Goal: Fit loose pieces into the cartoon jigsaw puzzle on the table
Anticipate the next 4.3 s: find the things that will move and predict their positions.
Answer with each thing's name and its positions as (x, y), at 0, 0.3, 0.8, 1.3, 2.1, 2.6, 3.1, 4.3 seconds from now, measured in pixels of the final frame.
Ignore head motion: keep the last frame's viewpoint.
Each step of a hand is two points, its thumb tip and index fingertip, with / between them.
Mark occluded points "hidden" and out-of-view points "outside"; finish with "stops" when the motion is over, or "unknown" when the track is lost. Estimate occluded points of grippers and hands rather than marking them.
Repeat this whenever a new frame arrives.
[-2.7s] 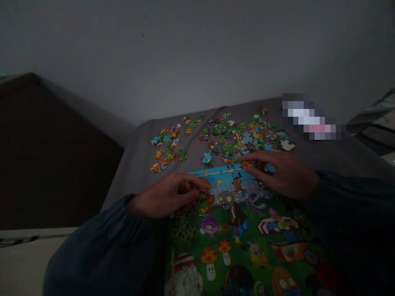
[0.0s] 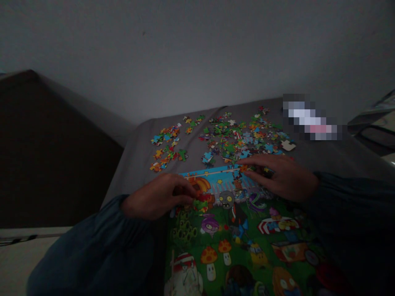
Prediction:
orange puzzle piece with dark markings: (244, 169) (243, 169) (243, 169) (243, 170) (242, 171) (243, 171) (241, 173) (242, 201)
left hand: (194, 202)/(197, 201) (196, 206)/(195, 202) (195, 203)/(193, 203) (195, 202)/(187, 204) (195, 199)/(191, 202) (186, 198)/(176, 201) (190, 200)/(177, 195) (189, 200)/(177, 197)
right hand: (248, 173)/(237, 165) (248, 173)/(236, 165) (248, 173)/(236, 166) (247, 173)/(235, 166) (247, 175)/(235, 167) (247, 175)/(235, 167) (246, 179)/(234, 170) (245, 207)/(233, 198)

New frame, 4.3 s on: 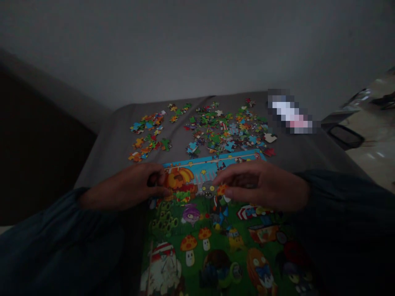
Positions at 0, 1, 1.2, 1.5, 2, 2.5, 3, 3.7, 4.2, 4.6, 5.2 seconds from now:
light blue puzzle piece: (192, 148) (192, 148) (192, 148) (192, 148) (192, 148) (189, 148) (185, 150) (221, 162) hidden hidden hidden
left hand: (170, 191)/(157, 189) (172, 192)/(160, 189) (170, 191)/(157, 189) (170, 191)/(158, 187) (168, 192)/(159, 187) (168, 192)/(162, 185) (168, 192)/(163, 184) (168, 192)/(163, 184) (167, 196)/(161, 187) (167, 193)/(161, 187) (207, 195)/(214, 179)
right hand: (224, 196)/(213, 188) (203, 241)/(191, 219) (203, 233)/(194, 215) (228, 149)/(222, 144) (210, 152)/(211, 146) (192, 151)/(191, 145) (189, 152)/(180, 145) (220, 168)/(216, 163) (198, 155)/(203, 154) (165, 150)/(167, 148) (256, 130)/(258, 133)

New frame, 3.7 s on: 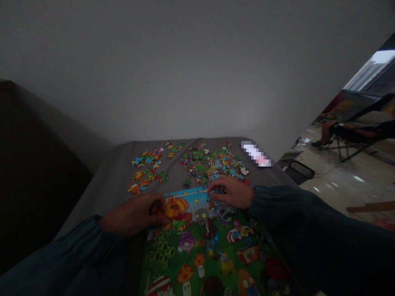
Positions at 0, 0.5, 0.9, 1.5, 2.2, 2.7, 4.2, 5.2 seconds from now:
left hand: (168, 221)/(162, 214) (168, 224)/(161, 217) (168, 222)/(161, 216) (203, 219)/(207, 206) (219, 210)/(219, 195) (206, 205)/(208, 187) unknown
right hand: (212, 196)/(209, 193) (194, 186)/(198, 185) (166, 182)/(167, 180) (235, 166)/(237, 168) (241, 171)/(238, 171) (241, 188)/(235, 184) outside/(232, 286) (231, 247)/(233, 247)

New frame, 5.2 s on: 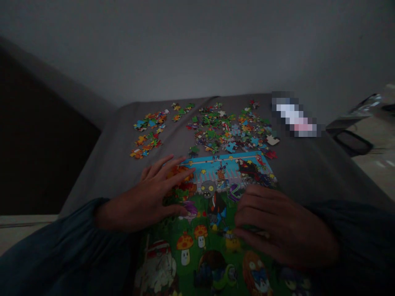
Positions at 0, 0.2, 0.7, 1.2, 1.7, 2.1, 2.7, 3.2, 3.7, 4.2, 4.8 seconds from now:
left hand: (185, 208)/(195, 171) (185, 211)/(195, 174) (183, 210)/(194, 176) (177, 198)/(187, 164) (172, 174)/(182, 159) unknown
right hand: (236, 233)/(239, 231) (237, 229)/(241, 230) (237, 229)/(242, 230) (262, 138)/(258, 134) (220, 138)/(220, 132) (222, 137)/(219, 132) (230, 139)/(224, 135) (231, 140)/(226, 139) (232, 139)/(226, 139) (232, 141)/(225, 143) (229, 143)/(223, 144)

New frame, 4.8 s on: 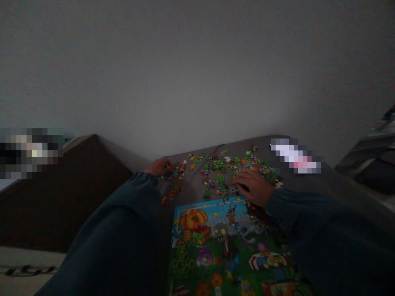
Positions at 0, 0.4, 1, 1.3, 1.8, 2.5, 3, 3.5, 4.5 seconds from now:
yellow and orange puzzle piece: hidden hidden (169, 167) (206, 202) (220, 209) (218, 218) stops
left hand: (173, 169)/(173, 166) (174, 170)/(174, 167) (177, 168)/(174, 169) (217, 207)/(214, 205) (200, 229)/(201, 231) (192, 224)/(198, 225) (192, 221)/(196, 217) (196, 220)/(199, 219) (205, 217)/(208, 208)
right hand: (237, 185)/(233, 186) (237, 185)/(233, 186) (237, 183)/(232, 182) (222, 216)/(215, 197) (223, 211)/(217, 203) (222, 226)/(216, 215) (221, 225)/(216, 214) (221, 225)/(216, 215) (221, 230)/(213, 215)

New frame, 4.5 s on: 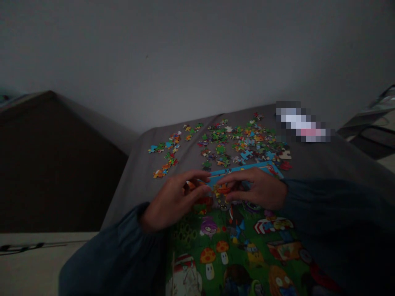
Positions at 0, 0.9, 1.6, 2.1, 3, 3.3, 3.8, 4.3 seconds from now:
yellow and orange puzzle piece: (221, 189) (218, 218) (213, 200) stops
orange patterned puzzle piece: (159, 173) (159, 173) (161, 173) (165, 173) (173, 190) (176, 189) (176, 194) (174, 196)
left hand: (208, 186)/(210, 178) (214, 219)/(220, 209) (167, 175)/(164, 167) (166, 176)/(164, 173) (185, 190)/(177, 198) (186, 191)/(178, 196) (187, 196)/(177, 196) (184, 201)/(171, 197)
right hand: (225, 199)/(216, 185) (225, 235)/(216, 218) (223, 204)/(211, 195) (225, 200)/(213, 194) stops

